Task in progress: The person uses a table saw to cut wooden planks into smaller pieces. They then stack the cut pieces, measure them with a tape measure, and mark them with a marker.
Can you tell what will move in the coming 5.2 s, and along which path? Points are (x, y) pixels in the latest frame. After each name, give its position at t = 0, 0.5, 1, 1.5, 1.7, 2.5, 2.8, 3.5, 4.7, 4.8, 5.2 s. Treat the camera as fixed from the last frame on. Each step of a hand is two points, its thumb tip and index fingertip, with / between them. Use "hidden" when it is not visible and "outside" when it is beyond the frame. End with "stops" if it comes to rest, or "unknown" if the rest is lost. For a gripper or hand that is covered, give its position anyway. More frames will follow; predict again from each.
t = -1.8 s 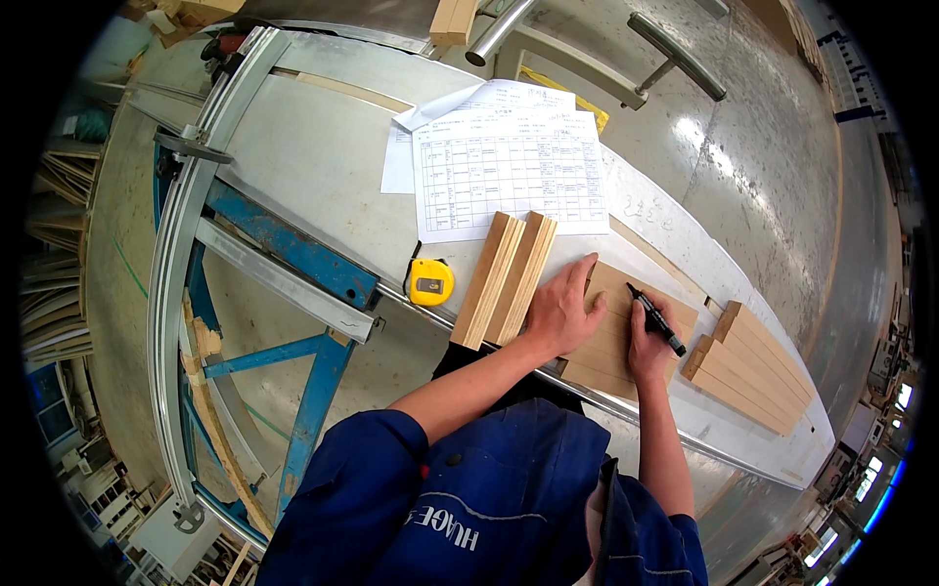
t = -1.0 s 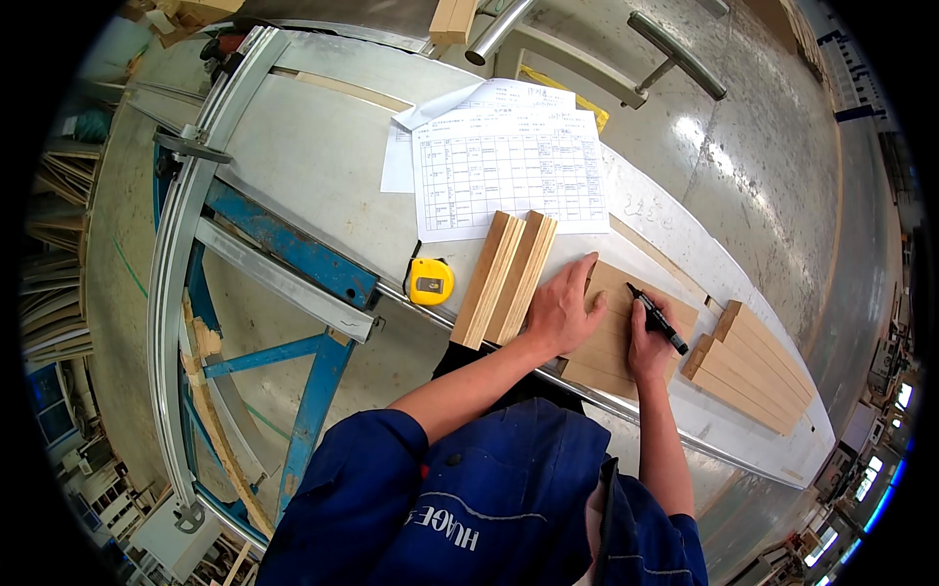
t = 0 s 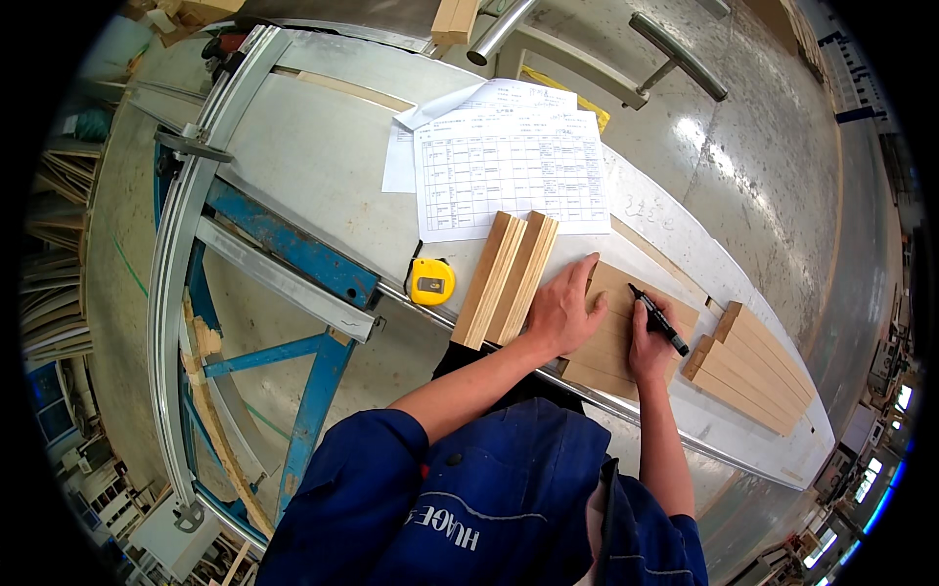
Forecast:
black marker pen: (659, 319) (658, 320) (642, 313) (657, 323) (699, 334) (712, 339) (714, 336) (725, 298) (699, 355) (699, 356) (709, 369)
right hand: (638, 303)/(645, 296) (637, 304)/(643, 298) (622, 298)/(632, 292) (651, 303)/(657, 293) (697, 319)/(720, 312) (699, 329)/(729, 327) (704, 327)/(733, 326) (720, 292)/(734, 283) (693, 343)/(718, 344) (693, 344)/(718, 345) (705, 353)/(731, 353)

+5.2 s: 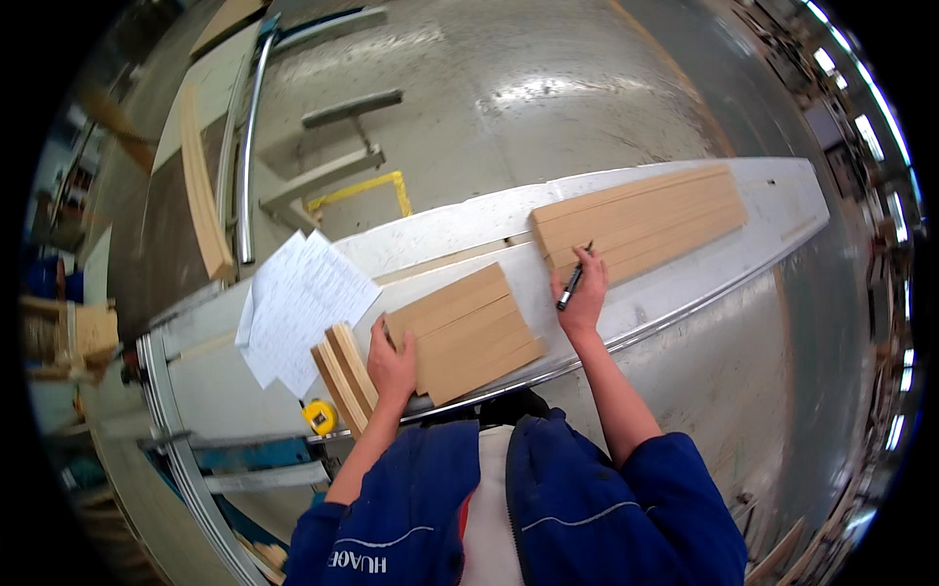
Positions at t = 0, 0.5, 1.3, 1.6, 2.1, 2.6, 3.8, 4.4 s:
black marker pen: (575, 278) (490, 307) (473, 300) (473, 302) (476, 301) stops
right hand: (559, 273)/(577, 249) (470, 303)/(462, 286) (448, 305)/(451, 295) (447, 308)/(449, 297) (451, 307)/(453, 295) stops

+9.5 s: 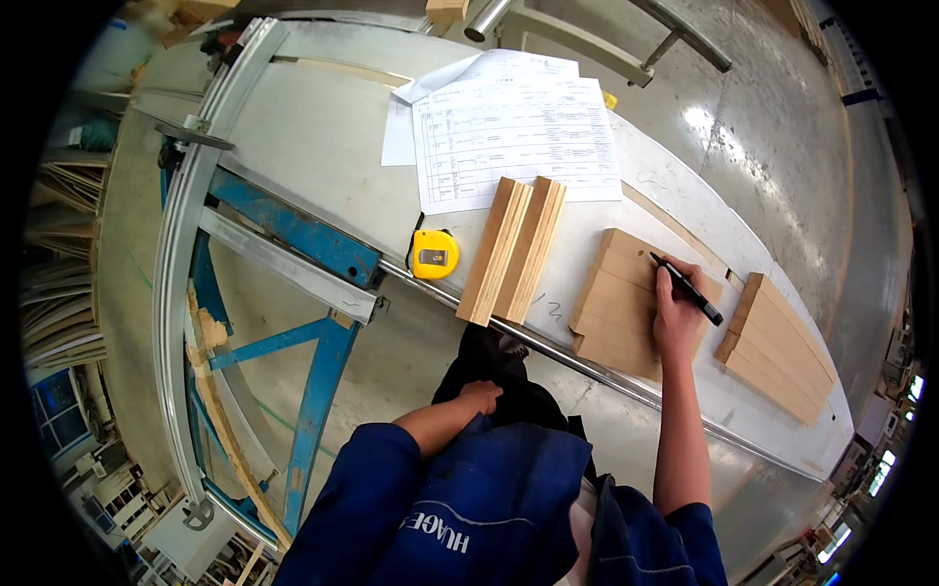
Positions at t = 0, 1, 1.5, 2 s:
left hand: (492, 403)/(494, 399) (617, 390)/(600, 385) (599, 427)/(598, 422) (612, 434)/(608, 435)

